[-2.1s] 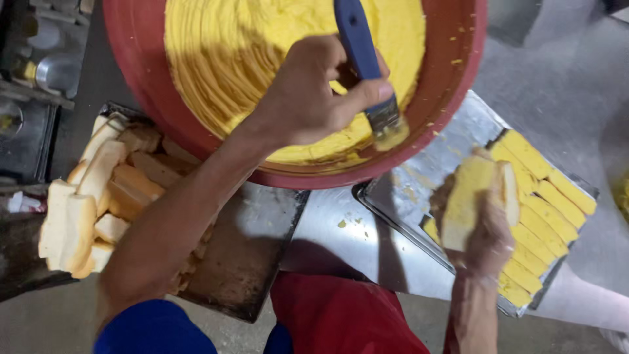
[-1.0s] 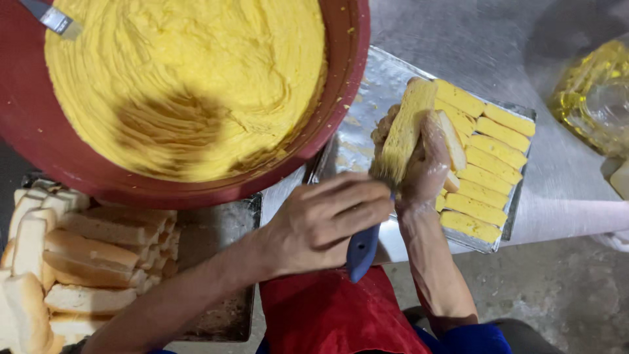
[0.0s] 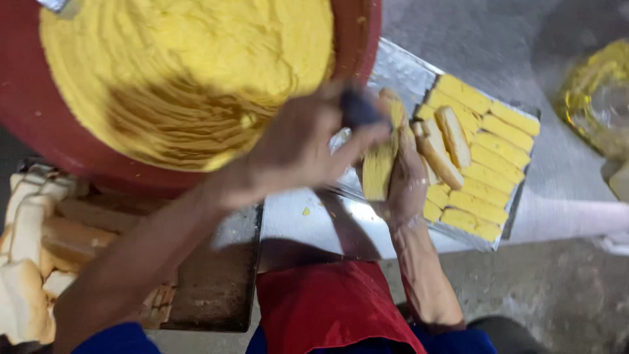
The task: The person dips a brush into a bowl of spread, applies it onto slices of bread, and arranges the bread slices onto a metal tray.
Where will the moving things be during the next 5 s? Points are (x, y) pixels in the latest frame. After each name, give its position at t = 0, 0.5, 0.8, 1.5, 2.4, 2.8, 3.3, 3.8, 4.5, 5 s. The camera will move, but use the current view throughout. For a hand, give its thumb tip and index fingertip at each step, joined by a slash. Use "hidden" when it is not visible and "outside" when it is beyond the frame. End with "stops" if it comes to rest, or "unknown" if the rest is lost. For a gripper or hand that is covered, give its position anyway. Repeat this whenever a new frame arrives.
blue-handled brush: (368, 116) (302, 137) (237, 107) (252, 99) (361, 80) (326, 174) (247, 104) (236, 100) (380, 204) (371, 68)
bread slice: (381, 152) (400, 138) (406, 149) (396, 154) (391, 152) (401, 142) (422, 160) (414, 153) (391, 154) (402, 168)
left hand: (378, 134)/(383, 122) (326, 155)/(327, 151) (249, 128)/(239, 132) (276, 110)/(279, 107) (381, 120)/(386, 110) (353, 192)/(349, 176) (255, 123)/(240, 135) (255, 113)/(255, 122) (389, 210)/(391, 200) (385, 85)/(381, 83)
right hand: (409, 140)/(384, 126) (428, 119)/(401, 95) (442, 122)/(388, 119) (418, 139)/(405, 112) (418, 127)/(387, 114) (433, 119)/(402, 101) (454, 138)/(413, 123) (442, 133)/(413, 117) (446, 126)/(384, 127) (451, 130)/(392, 125)

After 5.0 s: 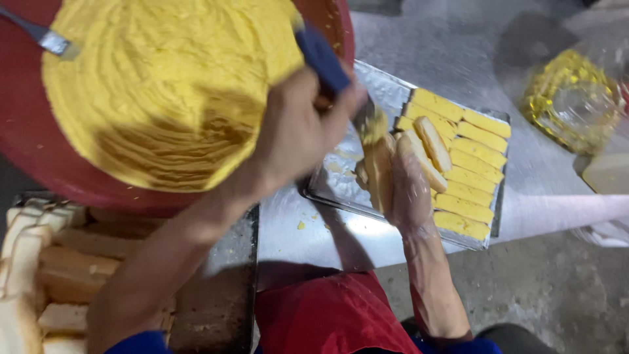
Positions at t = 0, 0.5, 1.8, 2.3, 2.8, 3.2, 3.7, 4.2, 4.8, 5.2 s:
blue-handled brush: (339, 83) (361, 181) (378, 150) (392, 252) (392, 225) (317, 114) (202, 140) (165, 164) (112, 140) (226, 151)
bread slice: (381, 173) (391, 160) (417, 155) (428, 162) (412, 160) (398, 163) (344, 76) (366, 87) stops
bread slice with holes: (432, 144) (432, 144) (432, 144) (432, 144) (432, 144) (432, 144) (432, 144) (432, 144) (480, 132) (448, 167)
left hand: (353, 97)/(350, 95) (379, 178)/(379, 163) (404, 164)/(400, 139) (397, 249)/(405, 229) (404, 221)/(411, 214) (340, 124)/(339, 116) (233, 142)/(224, 128) (173, 161)/(161, 156) (151, 143)/(148, 141) (238, 163)/(226, 154)
right hand: (421, 134)/(369, 135) (407, 150)/(389, 132) (421, 135)/(412, 115) (421, 144)/(427, 108) (418, 144)/(402, 120) (408, 155)/(396, 125) (357, 96)/(345, 58) (431, 132)/(444, 106) (470, 140)/(473, 118) (479, 156)/(455, 146)

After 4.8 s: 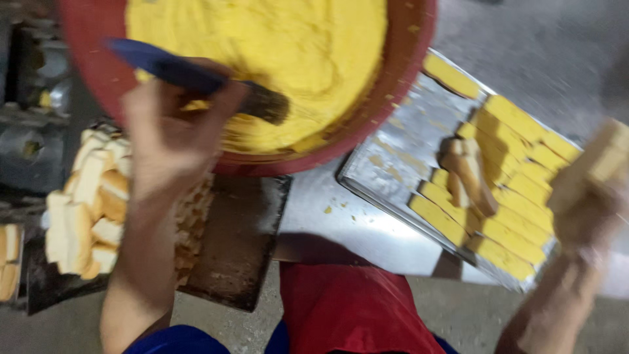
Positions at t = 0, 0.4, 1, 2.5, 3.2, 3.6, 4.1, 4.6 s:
blue-handled brush: (201, 81) (300, 118) (294, 94) (409, 55) (312, 112) (287, 104) (343, 136) (448, 147)
bread slice with holes: (593, 167) (529, 195) (477, 176) (440, 186) (444, 154) (451, 155) (470, 163) (476, 163)
left hand: (236, 92)/(233, 89) (309, 133)/(299, 121) (294, 85)/(303, 85) (434, 67)/(427, 57) (322, 129)/(313, 115) (300, 111)/(296, 115) (369, 155)/(371, 142) (481, 148)/(486, 143)
right hand: (570, 172)/(582, 147) (583, 195)/(552, 174) (522, 182)/(501, 148) (464, 164)/(433, 145) (511, 164)/(479, 142) (516, 161)/(477, 139) (507, 150)/(473, 118) (497, 141)/(467, 117)

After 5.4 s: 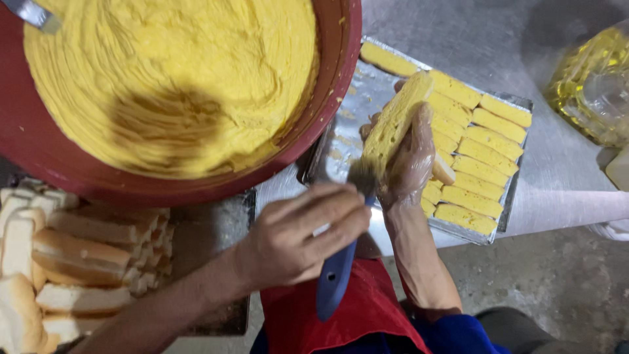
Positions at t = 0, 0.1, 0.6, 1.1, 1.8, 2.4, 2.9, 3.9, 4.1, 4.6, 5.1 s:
blue-handled brush: (348, 236) (359, 224) (243, 59) (238, 134) (361, 208) (347, 85) (342, 66) (253, 139) (214, 109) (376, 161) (386, 232)
bread slice with holes: (395, 123) (402, 119) (384, 150) (420, 150) (392, 146) (375, 162) (387, 160) (423, 144) (427, 142) (395, 161) (391, 141)
left hand: (354, 221)/(364, 214) (366, 221)/(373, 208) (256, 61)/(251, 59) (246, 146)/(238, 138) (372, 204)/(379, 193) (353, 110)/(357, 111) (362, 80)/(359, 75) (264, 146)/(252, 137) (230, 116)/(232, 114) (385, 163)/(392, 153) (393, 210)/(415, 204)
right hand: (429, 105)/(403, 87) (432, 105)/(404, 83) (410, 129)/(377, 117) (446, 137)/(417, 121) (419, 127)/(385, 119) (400, 135)/(373, 121) (411, 131)/(374, 137) (448, 140)/(429, 126) (458, 135)/(435, 119) (426, 138)/(398, 126) (423, 119)/(390, 114)

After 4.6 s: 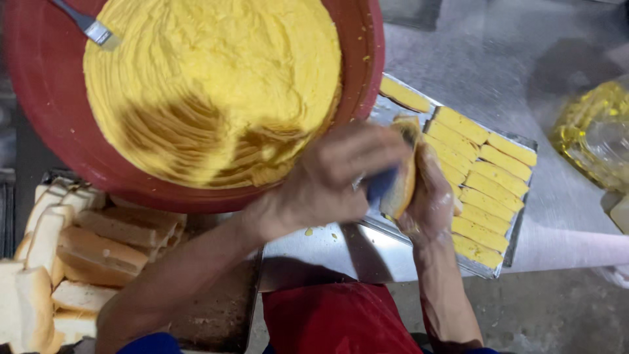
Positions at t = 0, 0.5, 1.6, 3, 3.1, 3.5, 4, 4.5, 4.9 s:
blue-handled brush: (387, 169) (394, 240) (364, 100) (263, 124) (340, 144) (376, 108) (355, 83) (392, 252) (377, 204)
bread slice with holes: (401, 169) (398, 149) (393, 164) (407, 183) (400, 181) (401, 176) (402, 175) (414, 168) (417, 163)
left hand: (397, 171)/(405, 162) (401, 218)/(424, 213) (386, 121)/(375, 111) (291, 148)/(294, 141) (355, 161)/(353, 148) (391, 141)/(393, 137) (373, 100)/(373, 93) (401, 231)/(417, 224) (401, 192)/(410, 184)
right hand: (433, 148)/(405, 134) (431, 129)/(398, 123) (418, 145)/(384, 135) (446, 154)/(401, 151) (440, 148)/(388, 153) (447, 151)/(387, 146) (415, 169)/(395, 149) (430, 150)/(405, 131) (437, 148)/(414, 135)

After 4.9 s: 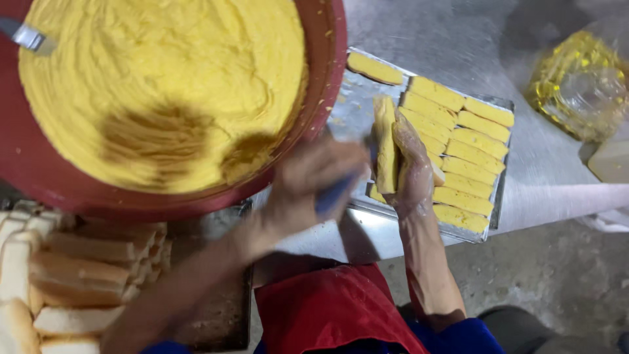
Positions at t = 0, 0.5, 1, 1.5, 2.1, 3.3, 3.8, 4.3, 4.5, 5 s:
blue-handled brush: (342, 187) (365, 207) (356, 119) (379, 171) (250, 166) (229, 177) (227, 182) (165, 188) (123, 174) (186, 133)
bread slice with holes: (385, 144) (397, 147) (391, 156) (388, 163) (392, 110) (363, 85) (373, 82) (365, 86) stops
left hand: (365, 172)/(371, 162) (380, 216)/(377, 201) (375, 119)/(369, 113) (390, 176)/(390, 155) (282, 168)/(271, 149) (251, 178)/(241, 164) (249, 180)/(240, 165) (190, 180)/(178, 174) (150, 160)/(140, 158) (203, 144)/(193, 147)
right hand: (402, 126)/(380, 117) (421, 131)/(399, 109) (408, 144)/(385, 126) (405, 146)/(386, 125) (387, 129)/(396, 85) (343, 94)/(317, 70) (335, 88)/(341, 46) (399, 173)/(415, 135) (408, 163)/(415, 147) (473, 149)/(446, 137)

